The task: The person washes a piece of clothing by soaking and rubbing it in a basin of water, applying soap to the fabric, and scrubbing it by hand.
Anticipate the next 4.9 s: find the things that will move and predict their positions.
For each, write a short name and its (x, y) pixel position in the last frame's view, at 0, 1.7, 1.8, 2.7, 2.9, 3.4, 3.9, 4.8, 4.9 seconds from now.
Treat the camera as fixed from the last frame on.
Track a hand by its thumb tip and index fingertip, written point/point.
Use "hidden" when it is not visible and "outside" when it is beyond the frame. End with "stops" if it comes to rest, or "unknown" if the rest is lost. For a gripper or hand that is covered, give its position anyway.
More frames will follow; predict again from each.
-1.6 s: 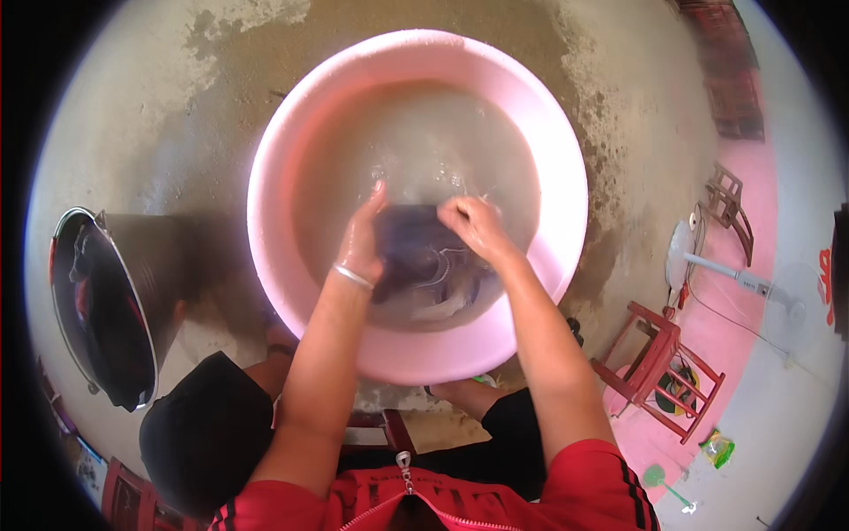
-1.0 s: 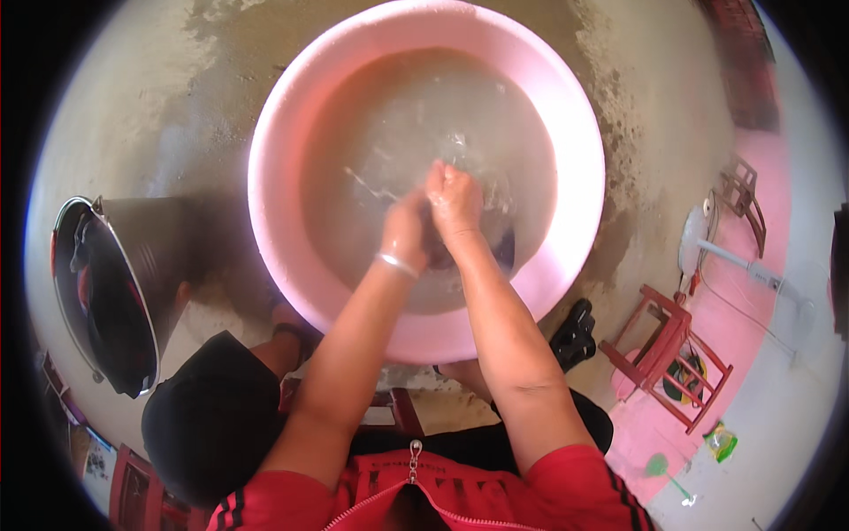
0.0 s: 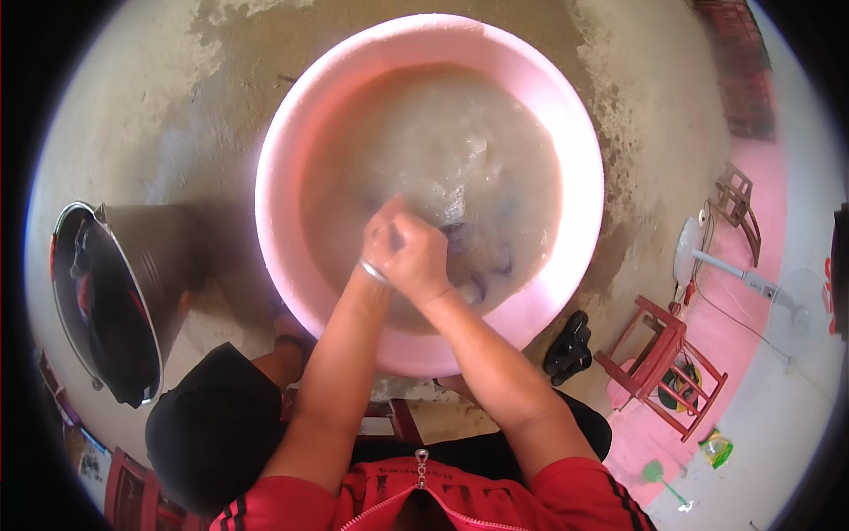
dark blue garment: (451, 246) (454, 217) (483, 228) (435, 224) (437, 205) (444, 228) (441, 206) (430, 220) (443, 212)
left hand: (407, 203)/(419, 208) (416, 212)/(428, 214) (431, 226)/(444, 226) (414, 190)/(407, 186) (391, 165)/(413, 167) (424, 184)/(444, 188) (413, 204)/(407, 197) (368, 229)/(355, 212) (380, 239)/(353, 213)
right hand: (395, 211)/(408, 220) (421, 229)/(432, 239) (429, 223)/(434, 239) (466, 175)/(470, 166) (466, 178)/(452, 160) (467, 158)/(467, 175) (442, 234)/(465, 230) (524, 201)/(519, 197) (515, 188)/(517, 186)

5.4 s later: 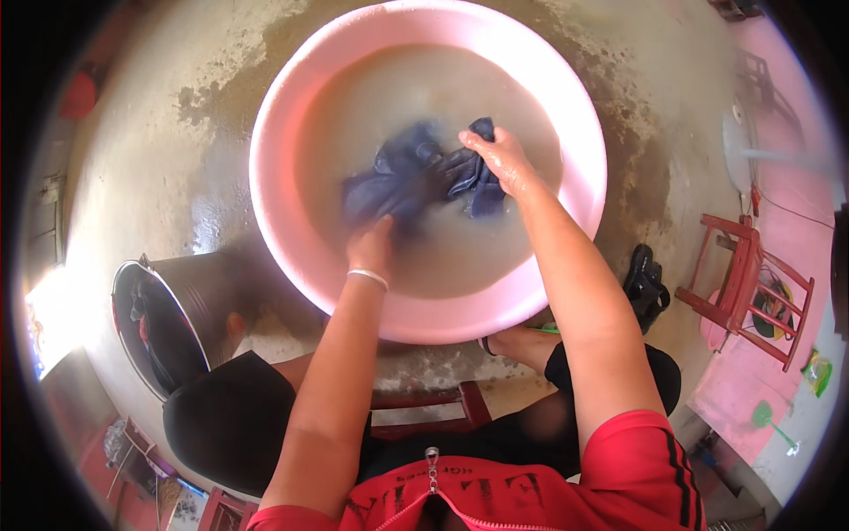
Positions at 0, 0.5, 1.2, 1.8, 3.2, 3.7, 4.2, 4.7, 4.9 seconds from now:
dark blue garment: (414, 179) (421, 186) (413, 186) (420, 183) (456, 284) (474, 297) (567, 347) (493, 327) (498, 317)
green soap bar: (544, 328) (544, 328) (544, 328) (544, 328) (544, 328) (544, 328) (518, 327) hidden hidden
left hand: (388, 215)/(381, 221) (396, 243)/(389, 243) (378, 230)/(390, 222) (326, 217)/(330, 217) (491, 260)/(496, 228) (493, 303)/(499, 269) (575, 346)/(591, 314) (500, 282)/(499, 246) (495, 278)/(492, 246)
right hand: (462, 135)/(468, 138) (408, 273)/(417, 257) (414, 271)/(420, 259) (447, 233)/(451, 224) (610, 339)/(604, 329) (558, 360)/(556, 360) (526, 332)/(529, 324) (505, 335)/(507, 333) (513, 336)/(518, 333)

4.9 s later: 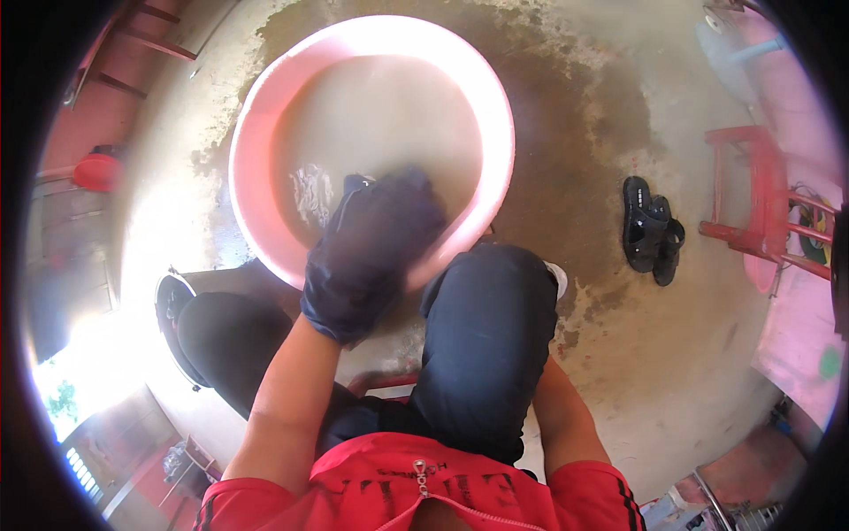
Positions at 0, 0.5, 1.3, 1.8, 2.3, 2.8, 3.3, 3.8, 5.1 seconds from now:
dark blue garment: (371, 250) (351, 251) (344, 263) (332, 267) (324, 277) (302, 263) (309, 256) (322, 253) (383, 255)
green soap bar: hidden hidden (341, 179) (380, 171) (305, 239) (314, 217) (323, 195) (358, 181) (520, 328)
left hand: (355, 215)/(343, 189) (317, 226)/(303, 206) (331, 241)/(317, 232) (314, 252)/(302, 244) (318, 243)/(307, 238) (329, 218)/(328, 205) (361, 217)/(359, 198) (397, 255)/(405, 236) (433, 280)/(463, 248)
right hand: (515, 308)/(521, 304) (526, 267)/(535, 260) (343, 186)/(345, 162) (375, 180)/(384, 156) (309, 241)/(314, 222) (323, 226)/(325, 213) (332, 199)/(332, 188) (352, 196)/(370, 166) (539, 283)/(545, 274)

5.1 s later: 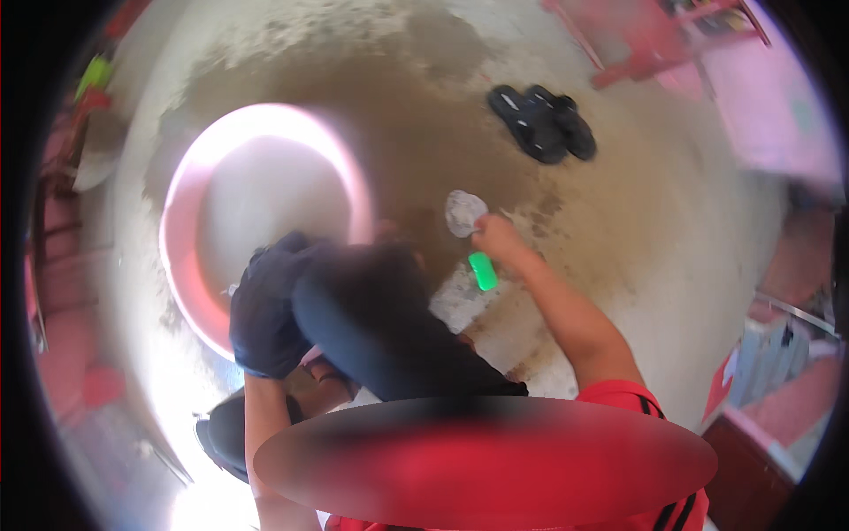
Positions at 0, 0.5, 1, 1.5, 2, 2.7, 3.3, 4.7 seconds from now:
dark blue garment: (272, 305) (200, 352) (218, 349) (247, 325) (242, 336) (291, 319) (289, 321) (261, 315)
left hand: (321, 300)/(322, 265) (195, 353)/(167, 330) (220, 329)/(219, 332) (247, 331)/(232, 304) (246, 326)/(239, 310) (292, 370)/(299, 367) (303, 339)/(312, 327) (252, 307)/(248, 285)
right hand: (476, 237)/(478, 225) (232, 299)/(213, 260) (274, 230)/(305, 218) (233, 202)/(243, 205) (261, 310)/(272, 306) (321, 304)/(336, 306) (309, 306)/(322, 293) (243, 282)/(245, 274)

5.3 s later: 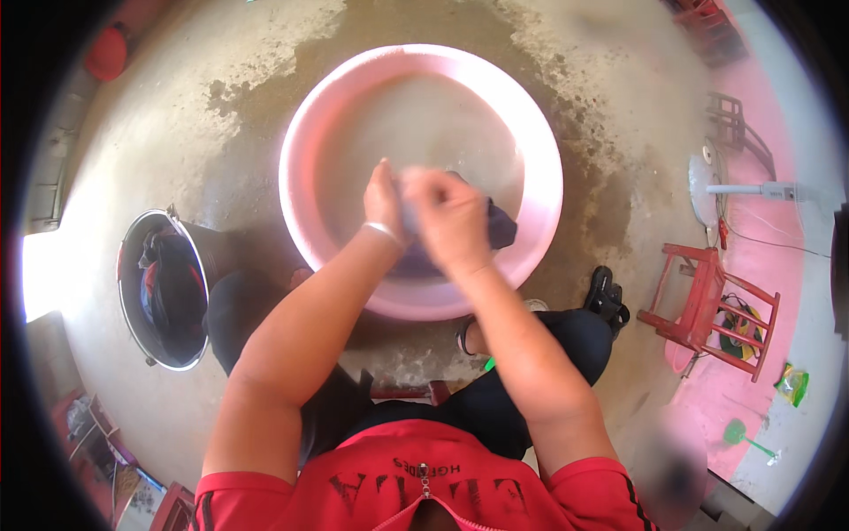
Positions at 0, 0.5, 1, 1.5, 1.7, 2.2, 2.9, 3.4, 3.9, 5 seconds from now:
dark blue garment: (418, 239) (445, 239) (423, 241) (429, 264) (437, 223) (452, 233) (424, 224) (444, 239) (404, 257) (443, 240)
left hand: (386, 170)/(404, 182) (421, 174)/(433, 181) (377, 158)/(405, 166) (433, 183)/(432, 187) (408, 158)/(418, 171) (445, 178)/(443, 183) (407, 213)/(397, 210) (421, 183)/(437, 189) (424, 197)/(418, 193) (426, 180)/(436, 189)
right hand: (424, 174)/(421, 190) (438, 157)/(442, 178) (416, 171)/(415, 201) (425, 169)/(429, 183) (445, 188)/(456, 206) (436, 157)/(439, 174) (447, 197)/(454, 202) (426, 166)/(432, 185) (401, 172)/(405, 187) (437, 147)/(434, 171)

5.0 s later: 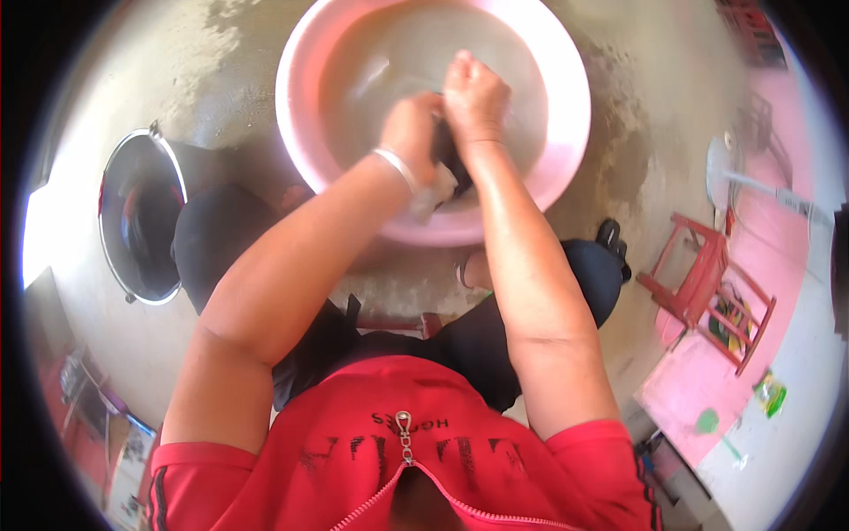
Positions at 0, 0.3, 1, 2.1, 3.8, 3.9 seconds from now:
dark blue garment: (448, 159) (444, 156) (433, 165) (433, 142) (439, 128) (445, 128)
left hand: (435, 93)/(446, 104) (429, 98)/(427, 107) (400, 93)/(418, 100) (377, 106)/(384, 106) (424, 103)/(426, 109) (435, 116)/(435, 120)
right hand: (454, 56)/(447, 83) (449, 69)/(450, 93) (415, 66)/(420, 90) (368, 86)/(376, 93) (451, 82)/(459, 93) (456, 76)/(464, 85)

